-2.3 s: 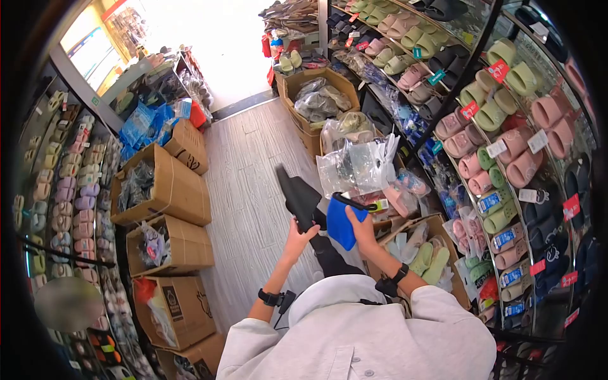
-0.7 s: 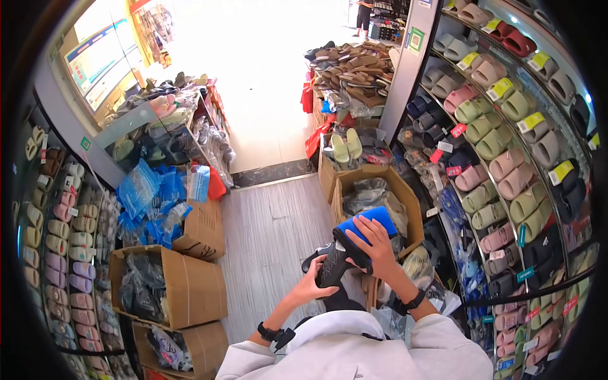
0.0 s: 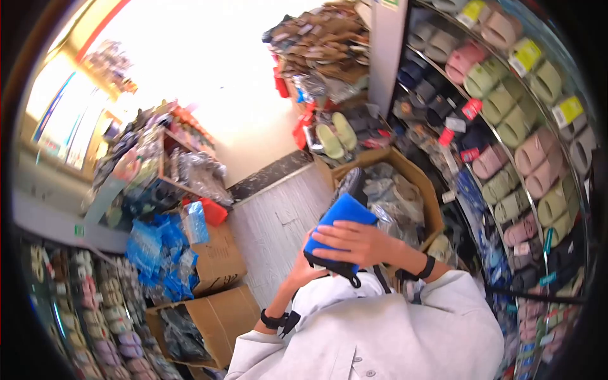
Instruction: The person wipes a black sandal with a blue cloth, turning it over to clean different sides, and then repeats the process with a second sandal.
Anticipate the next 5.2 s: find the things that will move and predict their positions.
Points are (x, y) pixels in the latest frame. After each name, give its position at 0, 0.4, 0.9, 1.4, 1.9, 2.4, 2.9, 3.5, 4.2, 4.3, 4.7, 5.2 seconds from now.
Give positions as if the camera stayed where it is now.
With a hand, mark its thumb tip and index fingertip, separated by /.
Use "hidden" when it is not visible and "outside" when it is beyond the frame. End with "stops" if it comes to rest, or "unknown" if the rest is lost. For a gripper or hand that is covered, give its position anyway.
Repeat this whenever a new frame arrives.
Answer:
black sandal: (348, 186) (387, 165) (368, 180) (374, 185) (380, 180) (384, 184) (387, 183) (427, 185) (400, 187) (406, 190) (430, 189) (433, 189)
blue cloth with black trim: (341, 231) (379, 186) (399, 172) (399, 182) (407, 183) (416, 187) (422, 186) (419, 189) (429, 194) (447, 198) (415, 192) (412, 189)
left hand: (335, 268)/(322, 231) (351, 224)/(353, 191) (359, 192)/(371, 178) (367, 195)/(378, 190) (375, 192)/(387, 185) (375, 192)/(391, 182) (379, 187)/(396, 181) (383, 192)/(403, 177) (380, 195)/(401, 182) (377, 195)/(400, 182) (378, 196)/(401, 181) (379, 199)/(405, 179)
right hand: (340, 261)/(316, 246) (360, 213)/(353, 183) (373, 183)/(380, 158) (375, 192)/(384, 162) (380, 186)/(394, 164) (388, 188)/(406, 168) (392, 187)/(409, 168) (389, 189)/(406, 172) (401, 194)/(419, 177) (422, 191)/(444, 180) (389, 195)/(403, 175) (380, 192)/(400, 171)

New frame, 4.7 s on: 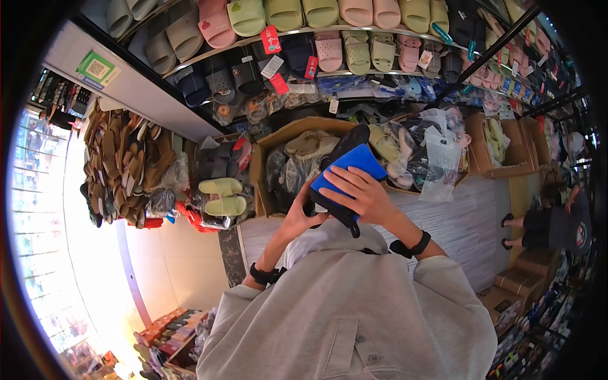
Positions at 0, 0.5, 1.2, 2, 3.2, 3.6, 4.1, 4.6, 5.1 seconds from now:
black sandal: (344, 149) (348, 148) (332, 190) (323, 192) (303, 211) (349, 200) (372, 193) (341, 192) (360, 162)
blue cloth with black trim: (348, 178) (346, 183) (368, 168) (358, 156) (321, 182) (387, 171) (414, 172) (379, 169) (364, 189)
left hand: (329, 216)/(318, 176) (335, 219)/(319, 173) (335, 223)/(323, 178) (322, 225)/(314, 188) (303, 228)/(294, 201) (352, 226)/(343, 201) (372, 224)/(367, 198) (339, 223)/(339, 194) (329, 220)/(334, 186)
right hand: (336, 207)/(324, 185) (333, 220)/(322, 191) (345, 204)/(342, 170) (333, 190)/(328, 155) (317, 221)/(297, 196) (375, 209)/(367, 181) (401, 192)/(396, 172) (369, 187)/(356, 170) (349, 216)/(337, 198)

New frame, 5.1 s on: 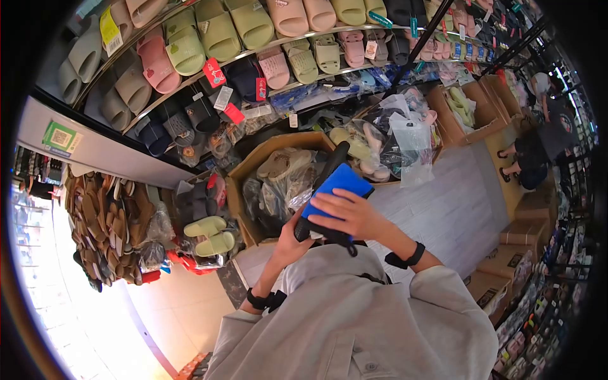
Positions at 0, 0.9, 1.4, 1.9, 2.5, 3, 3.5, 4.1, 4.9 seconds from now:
black sandal: (328, 171) (312, 203) (310, 208) (299, 234) (318, 182) (305, 212) (311, 207) (323, 182) (319, 186)
blue cloth with black trim: (336, 198) (345, 184) (348, 180) (321, 212) (307, 225) (336, 187) (347, 171) (305, 224) (302, 229)
left hand: (312, 236)/(308, 202) (304, 246)/(299, 213) (302, 248)/(298, 212) (302, 252)/(297, 219) (303, 251)/(296, 233) (297, 246)/(297, 215) (297, 249)/(297, 213) (303, 253)/(297, 226) (304, 258)/(297, 232)
right hand: (329, 227)/(311, 214) (321, 213)/(319, 180) (324, 207)/(323, 171) (309, 249)/(292, 223) (297, 259)/(280, 234) (312, 215)/(309, 179) (329, 194)/(329, 160) (306, 256)/(280, 241) (302, 261)/(276, 249)

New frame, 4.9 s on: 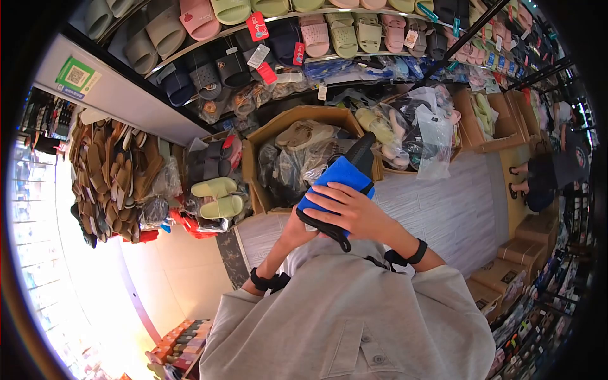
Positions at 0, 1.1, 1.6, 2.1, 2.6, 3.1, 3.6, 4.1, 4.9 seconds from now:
black sandal: (353, 155) (410, 191) (478, 197) (476, 238) (476, 264) (491, 267) (491, 223) (491, 197) (483, 174)
blue cloth with black trim: (335, 193) (464, 176) (480, 217) (515, 255) (506, 287) (497, 265) (518, 243) (523, 211) (517, 186)
left hand: (326, 228)/(323, 198) (380, 220)/(397, 184) (435, 232)/(442, 211) (464, 246)/(478, 232) (461, 262)/(472, 253) (460, 260)/(473, 246) (476, 219)/(490, 216) (474, 190)/(486, 187) (472, 179)/(485, 172)
right hand: (328, 229)/(305, 210) (440, 193)/(454, 164) (459, 234)/(473, 209) (500, 254)/(517, 241) (499, 278)/(512, 275) (483, 259)/(502, 247) (507, 229)/(523, 227) (510, 202)/(524, 196) (500, 178)/(514, 169)

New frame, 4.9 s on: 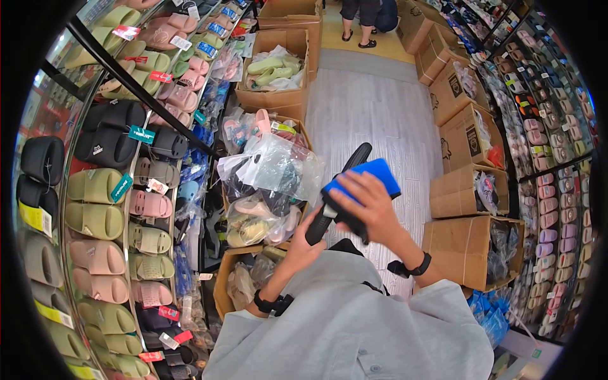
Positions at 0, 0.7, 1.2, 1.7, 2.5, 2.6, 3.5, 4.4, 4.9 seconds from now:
black sandal: (326, 213) (321, 201) (328, 208) (330, 208) (346, 201) (347, 199) (349, 204) (331, 221) (339, 183)
blue cloth with black trim: (361, 190) (355, 181) (362, 189) (364, 193) (379, 183) (380, 180) (382, 188) (361, 207) (342, 208)
left hand: (324, 241)/(324, 207) (313, 239)/(313, 204) (317, 243)/(318, 209) (317, 242)/(320, 211) (332, 233)/(335, 203) (333, 230)/(337, 201) (337, 234)/(340, 203) (330, 242)/(331, 213) (319, 246)/(317, 219)
right hand: (336, 225)/(334, 190) (332, 212)/(330, 176) (338, 217)/(338, 183) (340, 222)/(340, 187) (356, 210)/(358, 176) (358, 208)/(359, 174) (362, 212)/(362, 181) (341, 240)/(336, 211) (324, 243)/(313, 214)

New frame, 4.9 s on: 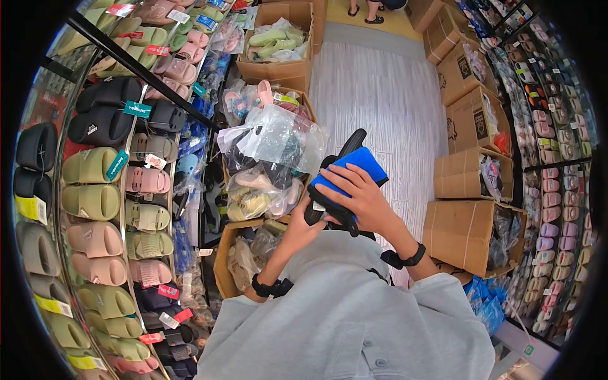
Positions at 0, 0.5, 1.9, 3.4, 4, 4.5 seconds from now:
black sandal: (344, 154) (348, 155) (325, 189) (342, 198) (347, 188) (339, 180)
blue cloth with black trim: (348, 180) (345, 191) (363, 162) (381, 173) (387, 171) (378, 178)
left hand: (322, 220)/(320, 191) (323, 224)/(320, 198) (312, 228)/(313, 197) (327, 232)/(332, 200) (326, 225)/(333, 193) (327, 221)/(330, 188)
right hand: (327, 217)/(317, 185) (325, 227)/(314, 199) (345, 192)/(342, 157) (353, 198)/(357, 164) (361, 193)/(369, 160) (352, 210)/(352, 178)

